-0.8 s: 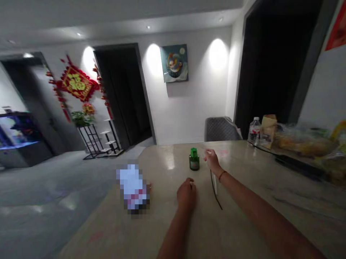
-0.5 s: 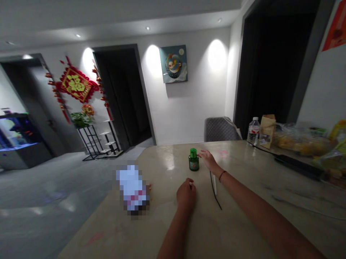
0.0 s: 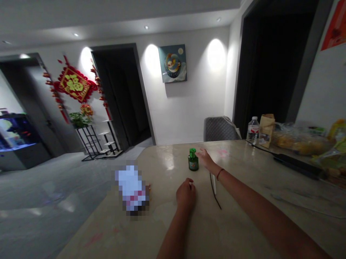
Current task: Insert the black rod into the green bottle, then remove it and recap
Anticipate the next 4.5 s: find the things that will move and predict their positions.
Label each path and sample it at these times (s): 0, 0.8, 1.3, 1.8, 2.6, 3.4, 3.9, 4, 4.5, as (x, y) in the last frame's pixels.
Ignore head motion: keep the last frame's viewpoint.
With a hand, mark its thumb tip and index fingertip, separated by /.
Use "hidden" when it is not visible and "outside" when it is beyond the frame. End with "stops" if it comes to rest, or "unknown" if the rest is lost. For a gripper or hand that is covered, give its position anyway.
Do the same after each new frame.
dark green bottle: (193, 164) (193, 165) (197, 171) (200, 176) stops
shiny green bottle cap: (192, 153) (193, 153) (197, 159) (200, 163) stops
left hand: (192, 185)/(192, 183) (191, 186)/(193, 184) (191, 185)/(193, 184) (193, 185)/(193, 178) (194, 190)/(196, 194) (197, 199)/(195, 207) (184, 181)/(187, 202) (180, 180)/(185, 203) (184, 183)/(187, 211)
right hand: (196, 153)/(198, 149) (190, 157)/(194, 154) (193, 164)/(197, 159) (212, 164)/(211, 168) (220, 187)/(225, 192) (216, 187)/(223, 197) (221, 176)/(231, 194) (223, 175)/(233, 193) (226, 177)/(239, 203)

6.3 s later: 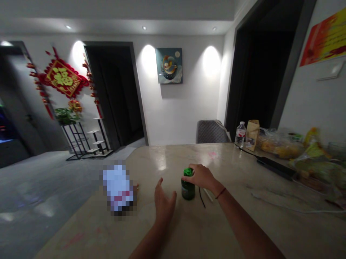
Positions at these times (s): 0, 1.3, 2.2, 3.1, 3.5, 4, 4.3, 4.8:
dark green bottle: (188, 189) (183, 194) stops
shiny green bottle cap: (188, 173) (188, 180) (189, 180) (189, 179) (189, 178) (188, 177) (189, 170) (203, 165)
left hand: (173, 191)/(163, 179) (191, 199)/(180, 183) (192, 199)/(182, 184) (191, 198)/(181, 184) stops
right hand: (182, 180)/(190, 175) (184, 175)/(187, 176) (188, 174)/(190, 167) (187, 174)/(189, 172) (187, 177)/(186, 167) (188, 176)/(187, 171) (191, 169)/(190, 164) (204, 170)/(208, 165)

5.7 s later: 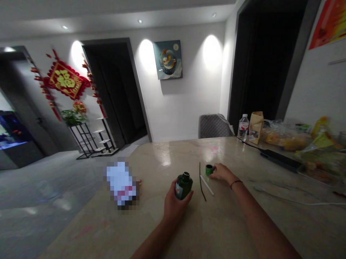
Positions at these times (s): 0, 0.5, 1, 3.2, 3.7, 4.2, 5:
thin black rod: (201, 182) (201, 182) (201, 182) hidden hidden (198, 153) (201, 151)
right hand: (210, 176)/(212, 172) (204, 171)/(209, 171) (205, 182)/(204, 176) unknown

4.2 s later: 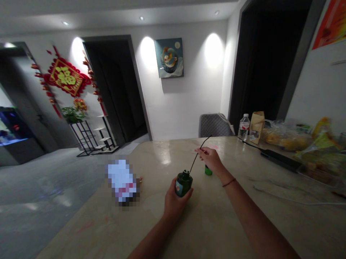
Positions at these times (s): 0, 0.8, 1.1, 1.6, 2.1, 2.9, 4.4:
dark green bottle: (183, 184) (183, 184) (183, 185) (184, 184) (183, 185) (187, 177) (190, 177)
thin black rod: (199, 152) (202, 149) (197, 151) (186, 156) (185, 158) (180, 154) (183, 154)
left hand: (191, 189)/(182, 178) (191, 189)/(182, 178) (191, 189)/(182, 178) (191, 189)/(182, 177) (190, 189)/(182, 177) (186, 188)/(176, 175) (181, 189)/(178, 179)
right hand: (197, 149)/(195, 153) (203, 142)/(201, 145) (195, 148)/(194, 152) (182, 162)/(182, 169) (183, 174)/(183, 171) (188, 180)/(185, 164) (189, 188)/(189, 174)

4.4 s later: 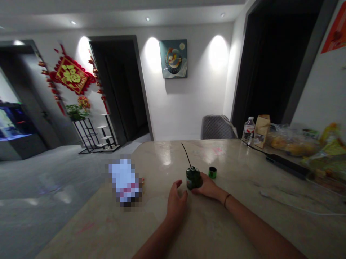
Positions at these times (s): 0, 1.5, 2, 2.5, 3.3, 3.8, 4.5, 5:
dark green bottle: (194, 179) hidden (188, 162) (188, 163) (189, 164) stops
thin black rod: (187, 155) hidden (188, 143) (190, 144) (195, 147) (195, 147) (192, 150) (189, 151)
left hand: (185, 192)/(182, 181) (185, 191)/(184, 184) (183, 195)/(184, 184) (181, 201)/(183, 185) (182, 195)/(183, 185) (182, 194)/(183, 185) (183, 194)/(181, 183) (182, 198)/(181, 183)

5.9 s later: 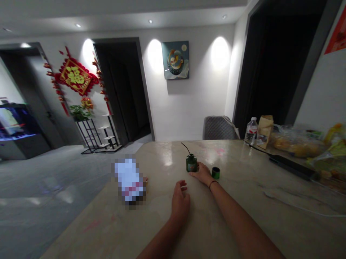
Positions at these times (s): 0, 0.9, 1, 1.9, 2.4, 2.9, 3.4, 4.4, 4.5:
thin black rod: (187, 147) (184, 143) (184, 143) (184, 143) (184, 143) (185, 143) (192, 127) (196, 186) (196, 186)
left hand: (186, 197)/(185, 183) (186, 197)/(186, 184) (186, 196)/(186, 185) (180, 192)/(181, 173) (181, 197)/(182, 203) stops
right hand: (190, 173)/(194, 164) (187, 167)/(192, 162) (188, 168)/(193, 162) (207, 189)/(193, 174) (190, 150)/(191, 147) (189, 151)/(190, 152) (192, 129)/(193, 133) unknown

